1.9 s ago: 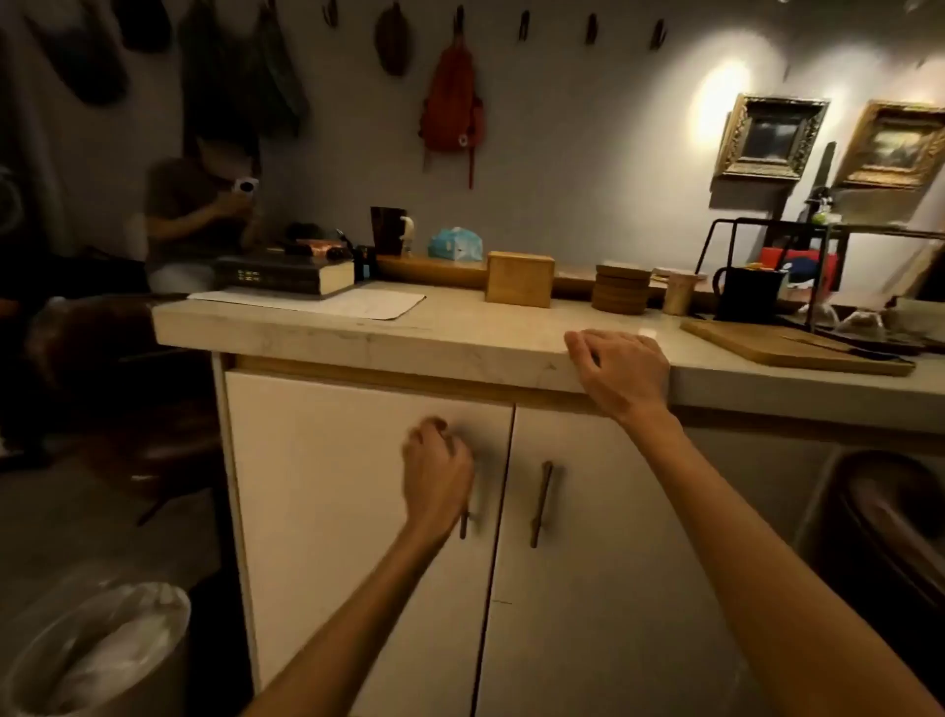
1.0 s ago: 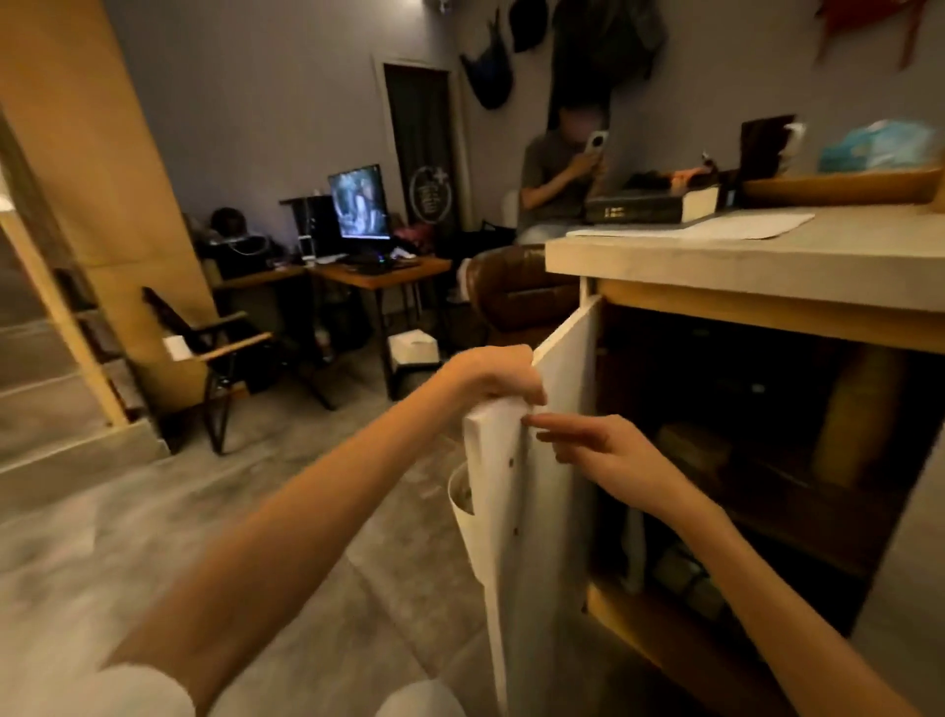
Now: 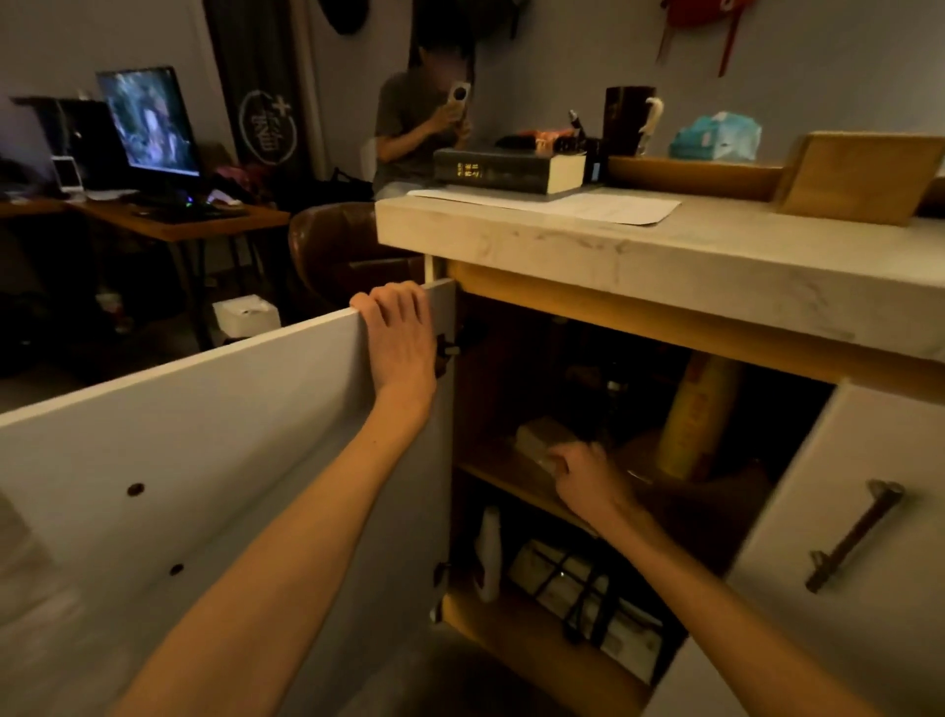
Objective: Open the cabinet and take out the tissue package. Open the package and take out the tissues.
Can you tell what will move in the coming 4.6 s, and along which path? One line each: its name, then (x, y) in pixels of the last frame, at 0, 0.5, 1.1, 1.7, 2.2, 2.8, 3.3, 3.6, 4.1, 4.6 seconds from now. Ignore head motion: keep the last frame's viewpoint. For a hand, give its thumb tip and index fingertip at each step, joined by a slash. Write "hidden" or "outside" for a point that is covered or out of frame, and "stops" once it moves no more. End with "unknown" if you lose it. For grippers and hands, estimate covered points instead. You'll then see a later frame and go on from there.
white cabinet door with metal handle: (244, 517) (254, 515) (321, 520) (415, 586) (555, 509) (519, 451) (519, 451) (519, 451) hidden hidden
clear plastic bag: (558, 449) (514, 463) (522, 519) (686, 637) outside outside hidden outside outside outside
stack of white tissues: (546, 442) (506, 457) (536, 477) (719, 594) outside outside hidden outside outside outside
left hand: (413, 344)/(394, 293) (411, 348)/(396, 293) (421, 326)/(386, 290) (386, 510)/(442, 495) (764, 433)/(655, 394) (749, 459)/(660, 364) outside outside outside outside
right hand: (564, 466)/(546, 454) (483, 515)/(504, 439) (530, 504)/(532, 457) (768, 706)/(692, 519) outside outside/(925, 661) unknown

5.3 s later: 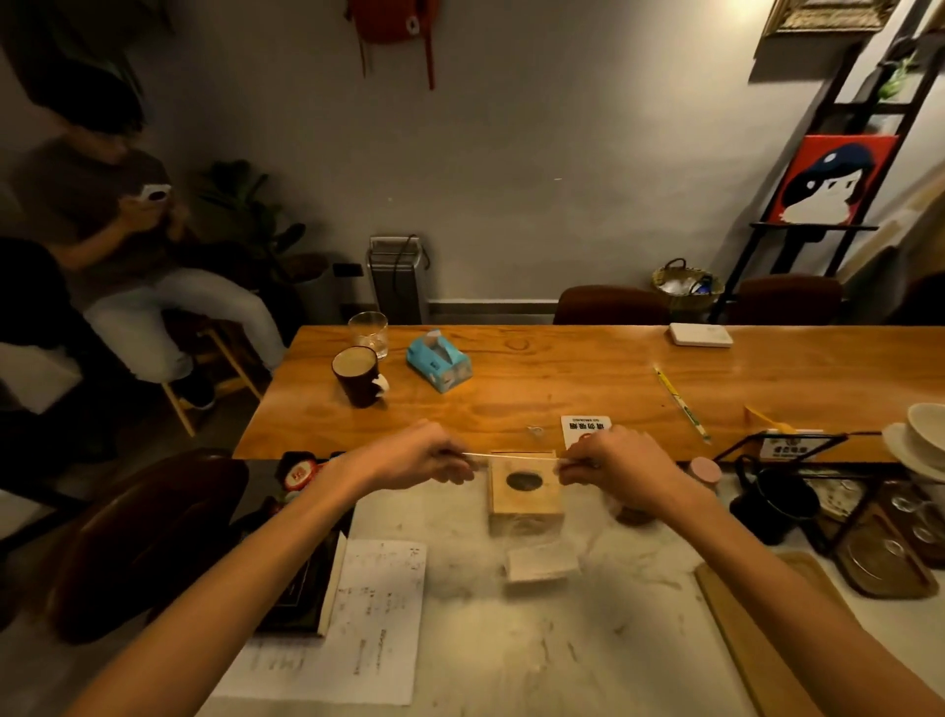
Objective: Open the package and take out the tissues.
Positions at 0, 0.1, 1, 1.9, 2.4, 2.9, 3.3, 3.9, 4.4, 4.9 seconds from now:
clear plastic bag: (532, 520) (525, 512) (521, 211) (403, 247) (426, 211) (383, 187) (410, 183) (536, 219) (529, 215) (519, 236)
stack of white tissues: (540, 562) (533, 553) (529, 284) (409, 316) (422, 305) (392, 276) (454, 246) (606, 300) (590, 291) (566, 306)
left hand: (464, 463)/(478, 467) (454, 456)/(467, 458) (403, 95)/(419, 87) (404, 120)/(414, 87) (398, 63)/(410, 36) (283, 11)/outside (396, 99)/(395, 56) (510, 25)/(529, 10) (627, 12)/(610, 19) (515, 108)/(512, 112)
right hand: (557, 471)/(556, 462) (565, 465)/(561, 459) (658, 77)/(632, 87) (410, 106)/(412, 64) (446, 9)/outside (475, 166)/(470, 153) (465, 136)/(461, 105) (602, 179)/(608, 136) (579, 176)/(583, 134) (587, 231)/(590, 188)

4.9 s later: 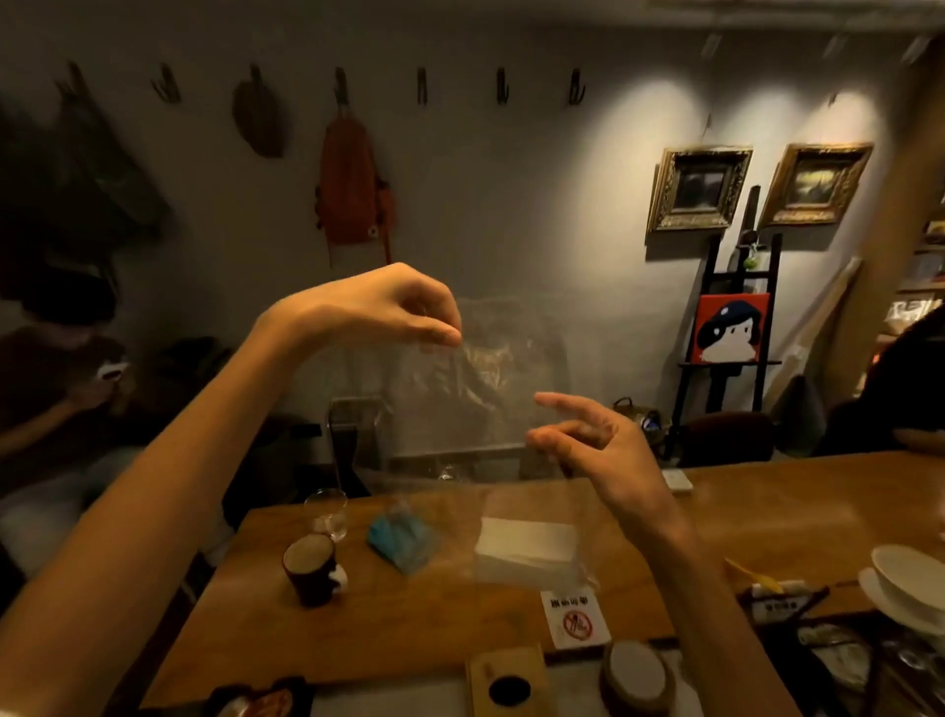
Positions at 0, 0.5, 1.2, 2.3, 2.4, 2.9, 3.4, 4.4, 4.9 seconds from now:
clear plastic bag: (475, 444) (450, 712) outside outside outside outside outside outside outside
stack of white tissues: (527, 551) outside outside outside outside outside outside outside outside
left hand: (461, 342)/(460, 342) (462, 608)/(462, 614) outside outside outside outside outside outside outside
right hand: (537, 435)/(534, 395) (559, 680)/(547, 619) outside outside outside outside outside outside outside

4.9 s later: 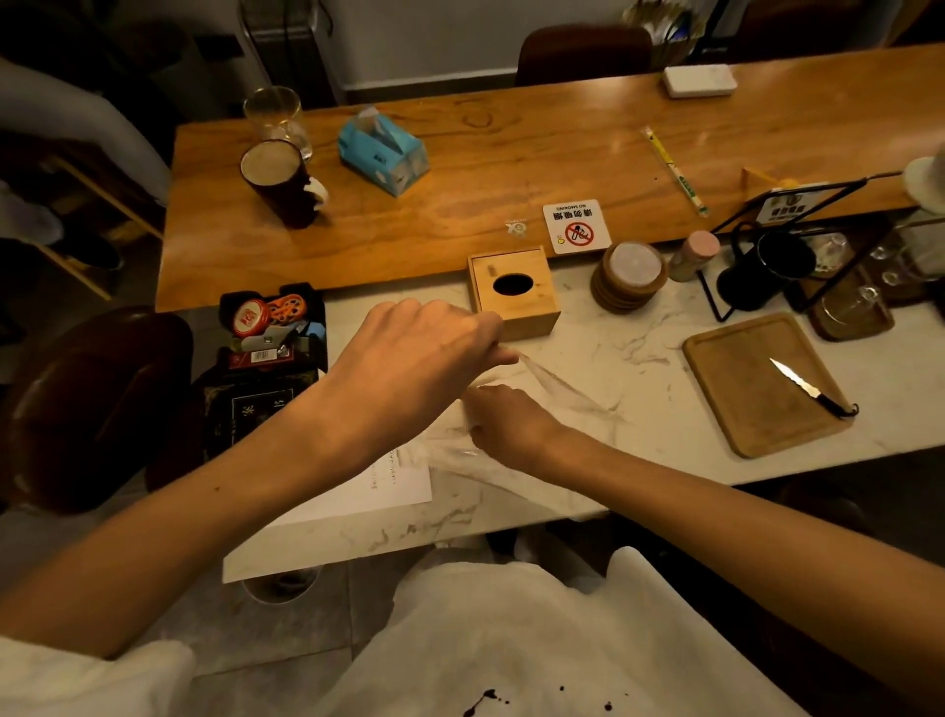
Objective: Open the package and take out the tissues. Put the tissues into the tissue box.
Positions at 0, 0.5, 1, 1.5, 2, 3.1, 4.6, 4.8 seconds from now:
clear plastic bag: (517, 436) (471, 396) (466, 379) (344, 434) (311, 429) (327, 436) stops
stack of white tissues: (495, 407) (721, 232) (658, 320) (628, 395) (619, 392) (610, 391) stops
wooden tissue box with hinged lid: (514, 293) (514, 293) (514, 293) (514, 293) (514, 293) (521, 292) (512, 395) (512, 393)
left hand: (527, 345)/(495, 330) (442, 297)/(428, 305) (410, 290)/(408, 298) (325, 279)/(330, 301) (328, 267)/(327, 268) (479, 273)/(486, 274) (474, 422)/(463, 383) (481, 418)/(465, 378)
right hand: (478, 415)/(463, 398) (632, 290)/(570, 264) (632, 310)/(634, 299) (618, 383)/(638, 366) (610, 387)/(634, 368) (570, 266)/(531, 283) (533, 340)/(533, 337) (514, 322)/(521, 326)

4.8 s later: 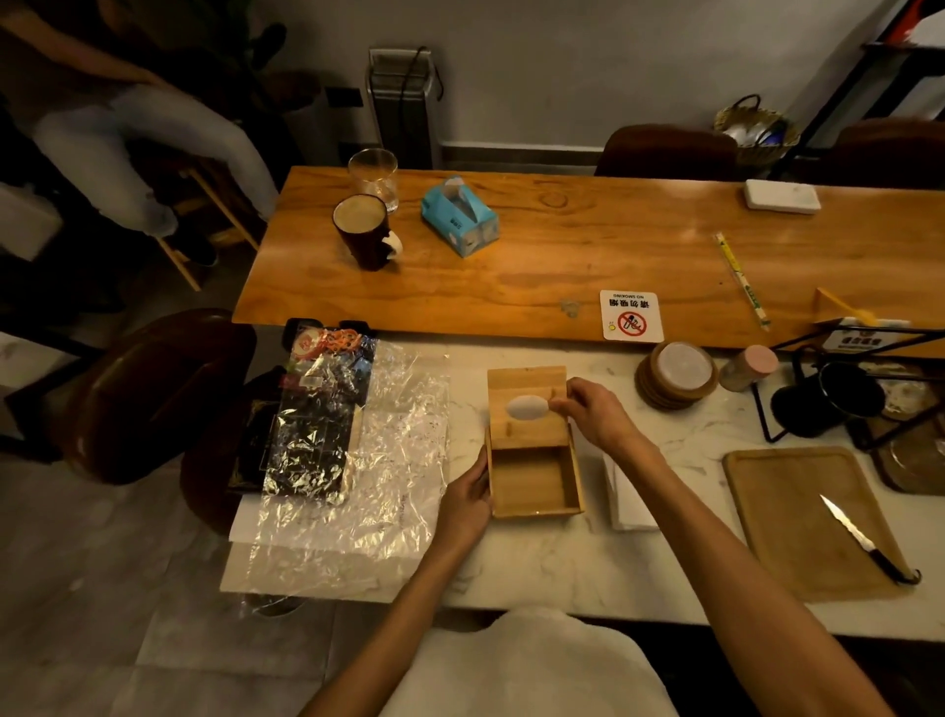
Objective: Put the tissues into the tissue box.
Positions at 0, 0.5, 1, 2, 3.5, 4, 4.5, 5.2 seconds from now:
stack of white tissues: (632, 494) (643, 495) (678, 484) (702, 511) (694, 495) (569, 454) (520, 490) (525, 482)
left hand: (497, 489)/(491, 445) (657, 530)/(644, 534) (652, 510)/(622, 477) (660, 518)/(645, 460) (507, 442)/(500, 418) (494, 460)/(489, 427) (490, 476)/(490, 434) (494, 470)/(491, 429)
right hand: (550, 400)/(555, 406) (634, 494)/(624, 447) (670, 500)/(668, 460) (700, 524)/(720, 475) (696, 492)/(658, 471) (566, 458)/(562, 411) (523, 495)/(501, 464) (530, 472)/(504, 449)

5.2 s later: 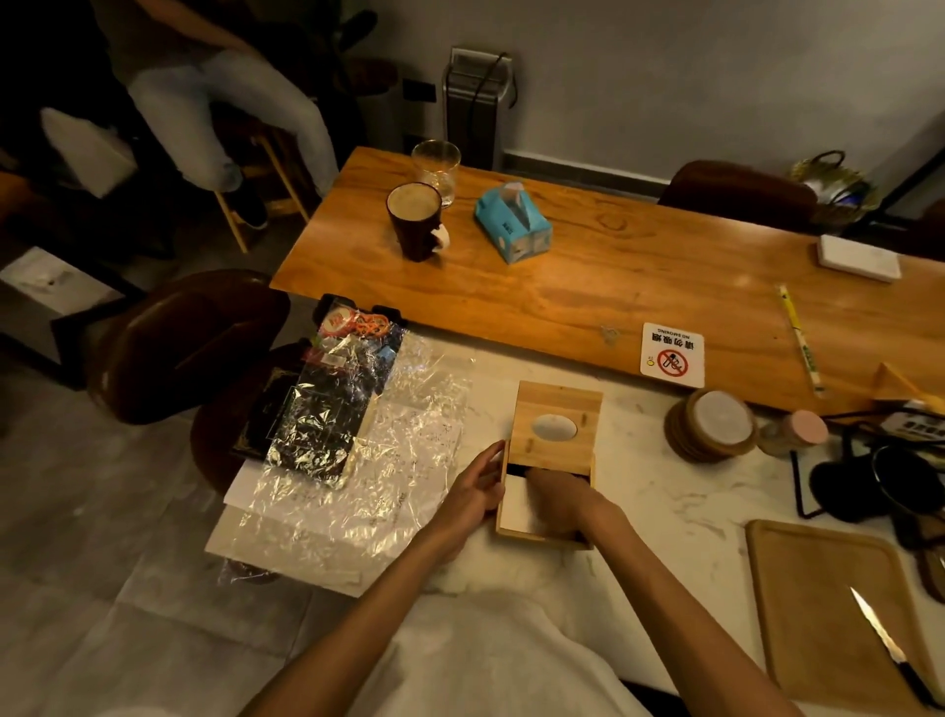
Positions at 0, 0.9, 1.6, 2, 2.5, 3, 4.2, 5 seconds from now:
stack of white tissues: (532, 507) (536, 512) (544, 513) (543, 513) (544, 514) (544, 512) (555, 493) (555, 493)
wooden tissue box with hinged lid: (546, 491) (548, 492) (545, 495) (545, 495) (545, 495) (545, 495) (552, 472) (549, 469)
left hand: (501, 487)/(505, 444) (500, 485)/(506, 455) (498, 513)/(502, 497) (496, 518)/(505, 491) (510, 510)/(518, 486) (530, 531)/(527, 494) (525, 406)/(556, 416) (534, 441)/(544, 447)
right hand: (538, 497)/(514, 466) (541, 508)/(530, 477) (571, 524)/(572, 502) (570, 527)/(572, 499) (567, 518)/(572, 483) (555, 537)/(566, 506) (646, 433)/(606, 430) (585, 458)/(576, 458)

